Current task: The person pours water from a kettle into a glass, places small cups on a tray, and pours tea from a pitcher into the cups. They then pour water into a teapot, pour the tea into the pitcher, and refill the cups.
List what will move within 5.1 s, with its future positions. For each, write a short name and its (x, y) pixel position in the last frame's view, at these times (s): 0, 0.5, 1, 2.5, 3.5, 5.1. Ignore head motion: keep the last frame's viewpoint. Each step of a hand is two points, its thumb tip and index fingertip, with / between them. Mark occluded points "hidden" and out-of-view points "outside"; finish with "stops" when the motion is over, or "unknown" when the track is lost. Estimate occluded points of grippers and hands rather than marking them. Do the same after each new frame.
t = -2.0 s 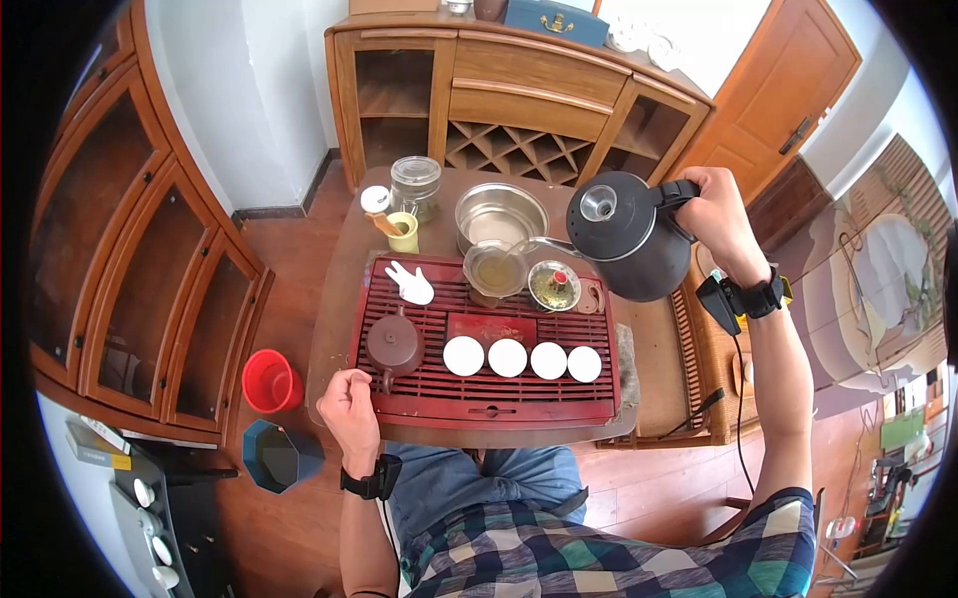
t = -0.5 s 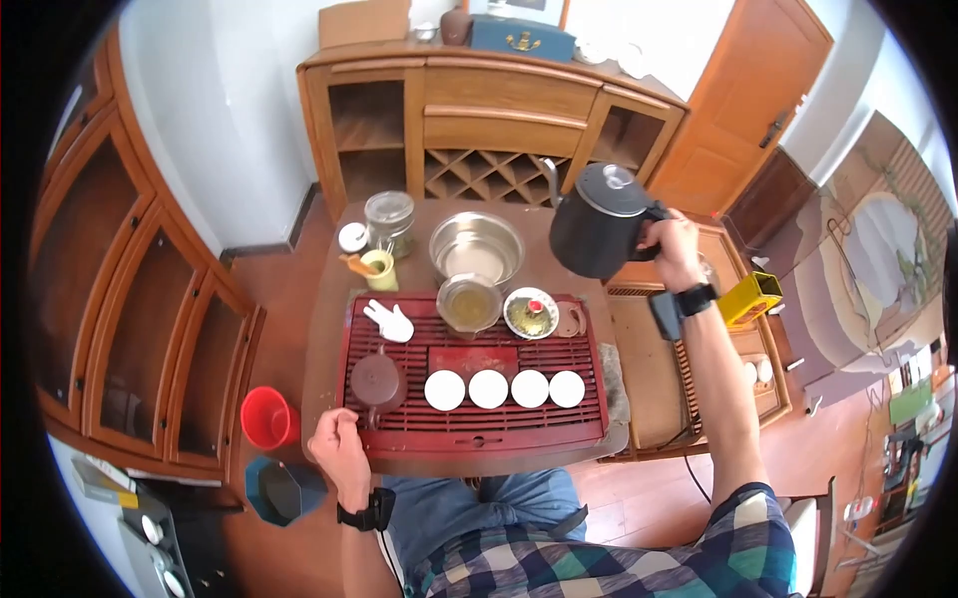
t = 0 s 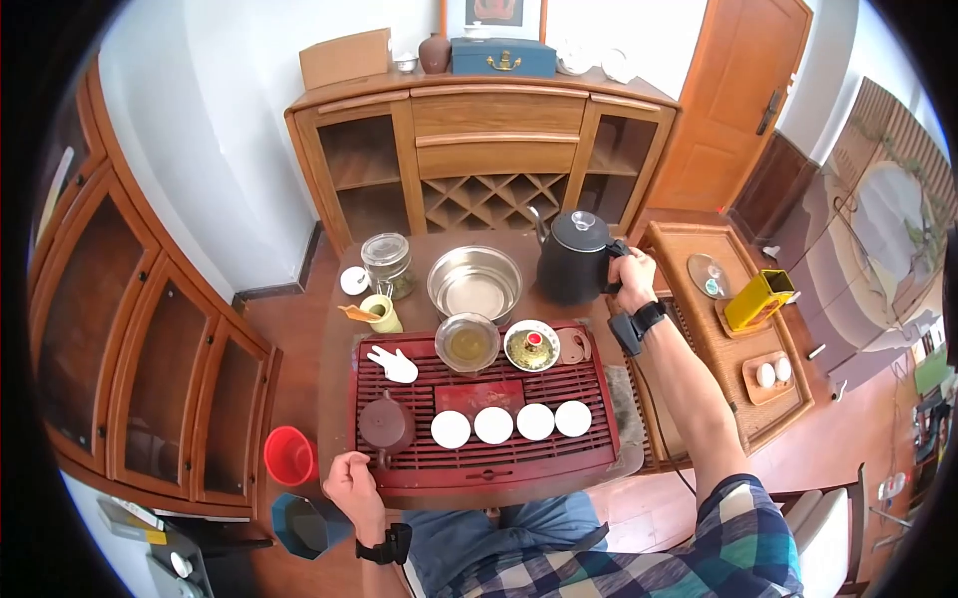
right hand: (613, 264)/(614, 254) (604, 276)/(605, 262) (658, 286)/(657, 273) (621, 409)/(631, 440) stops

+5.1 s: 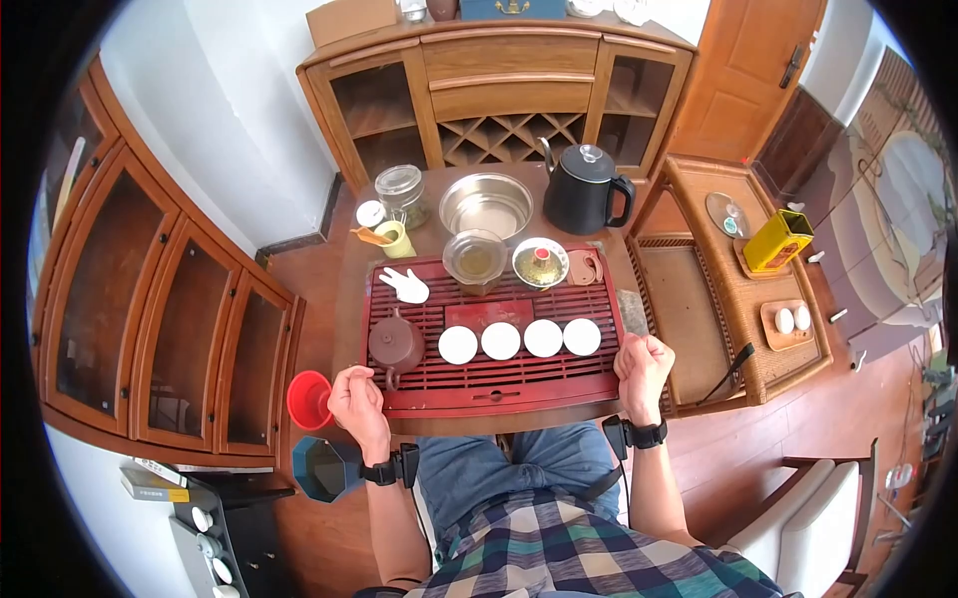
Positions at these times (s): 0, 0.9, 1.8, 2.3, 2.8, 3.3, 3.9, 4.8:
brown clay teapot lid: (392, 341) (392, 341) (392, 341) (393, 340) (394, 338) (380, 286) (404, 277) (408, 283)
left hand: (356, 368)/(368, 373) (373, 371)/(385, 377) (392, 344)/(385, 333) (390, 342)/(385, 334) (388, 339)/(383, 332) (376, 286)/(369, 282) (401, 272)/(395, 267) (404, 284)/(399, 275)

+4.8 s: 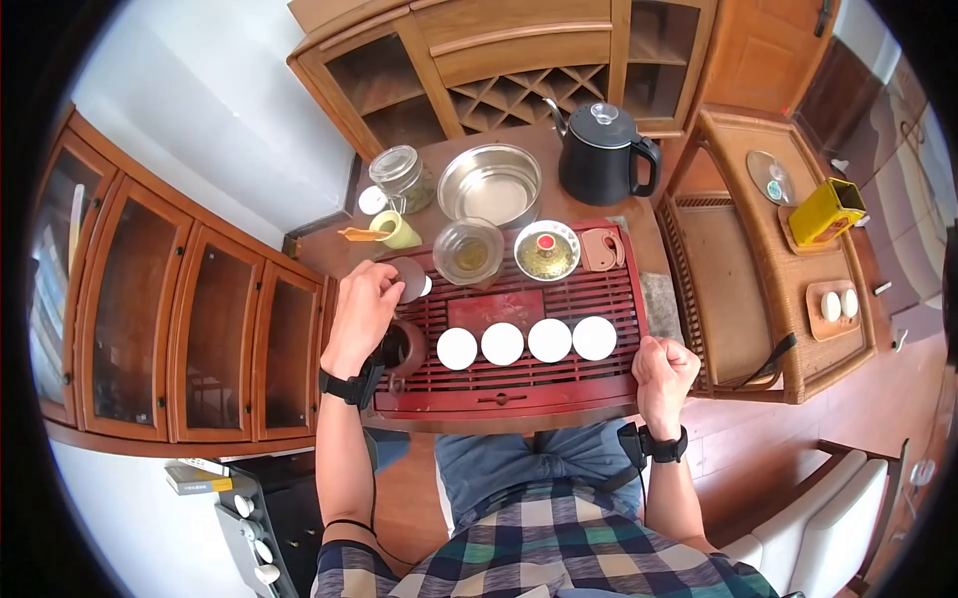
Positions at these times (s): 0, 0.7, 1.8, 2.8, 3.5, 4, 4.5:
left hand: (397, 285)/(391, 275) (300, 541)/(266, 579) (377, 386)/(386, 395) stops

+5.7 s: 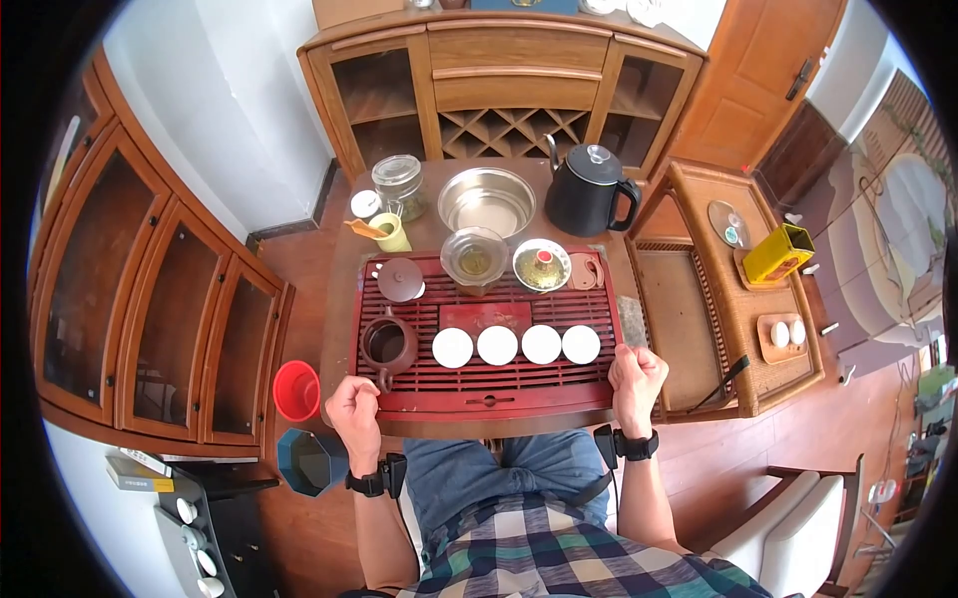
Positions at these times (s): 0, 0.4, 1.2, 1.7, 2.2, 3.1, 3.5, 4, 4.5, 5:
patterned gaiwan lid with red knob: (542, 265) (542, 265) (538, 263) (548, 253) (580, 269) (576, 273) (577, 272) (581, 272) hidden hidden
right hand: (622, 342)/(629, 376) (638, 338)/(647, 374) (544, 262)/(549, 248) (557, 248)/(561, 240) (590, 266)/(593, 258) (588, 271)/(590, 264) (589, 270)/(592, 262) (598, 236)/(604, 229) (492, 286)/(467, 211) (485, 291)/(456, 222)

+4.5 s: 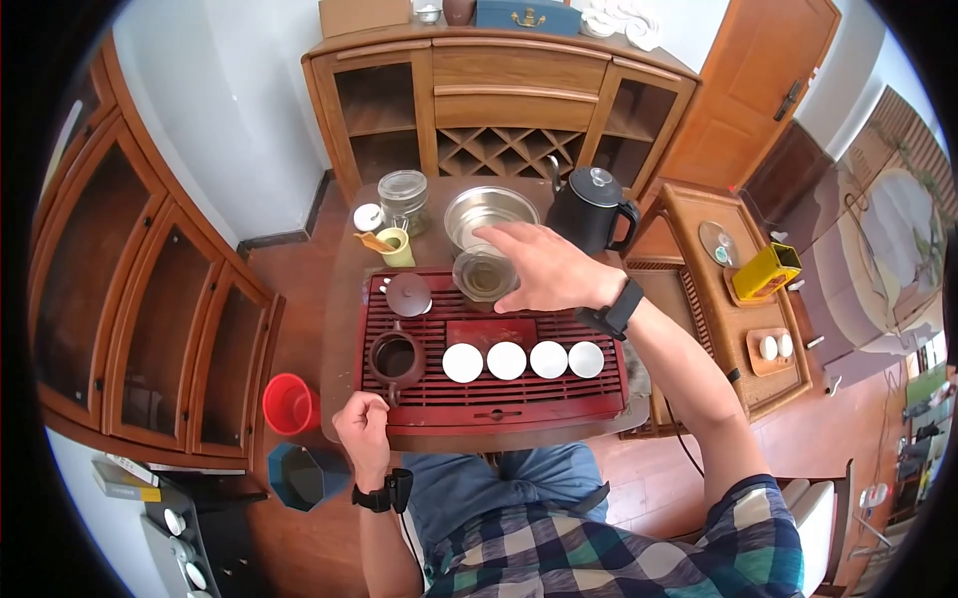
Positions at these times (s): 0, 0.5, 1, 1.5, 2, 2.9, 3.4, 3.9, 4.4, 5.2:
clear glass tea strainer: (485, 272) (485, 272) (482, 270) (481, 267) (482, 263) (533, 249) (546, 276) (547, 283) (546, 282) (537, 277)
right hand: (504, 302)/(483, 229) (497, 307)/(470, 239) (495, 302)/(472, 236) (494, 299)/(472, 230) (495, 298)/(472, 227) (538, 284)/(527, 210) (553, 307)/(544, 240) (553, 313)/(542, 252) (553, 312)/(544, 251) (530, 288)/(526, 218)

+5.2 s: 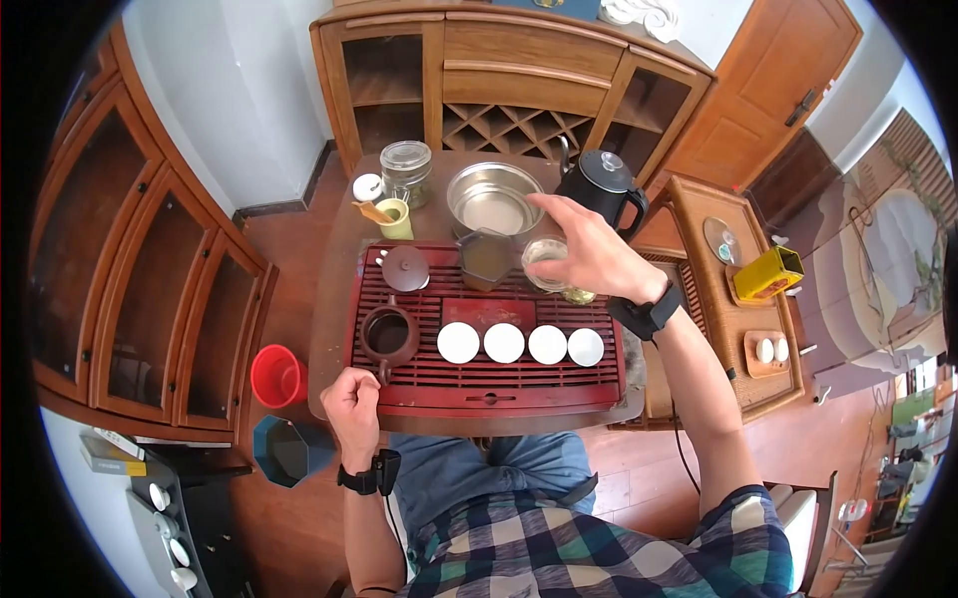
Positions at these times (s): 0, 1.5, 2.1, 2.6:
faceted glass tea pitcher: (485, 259) (482, 261) (445, 279) (420, 301)
right hand: (535, 269)/(535, 196) (489, 286)/(484, 210) (461, 304)/(435, 222) (444, 319)/(404, 248)

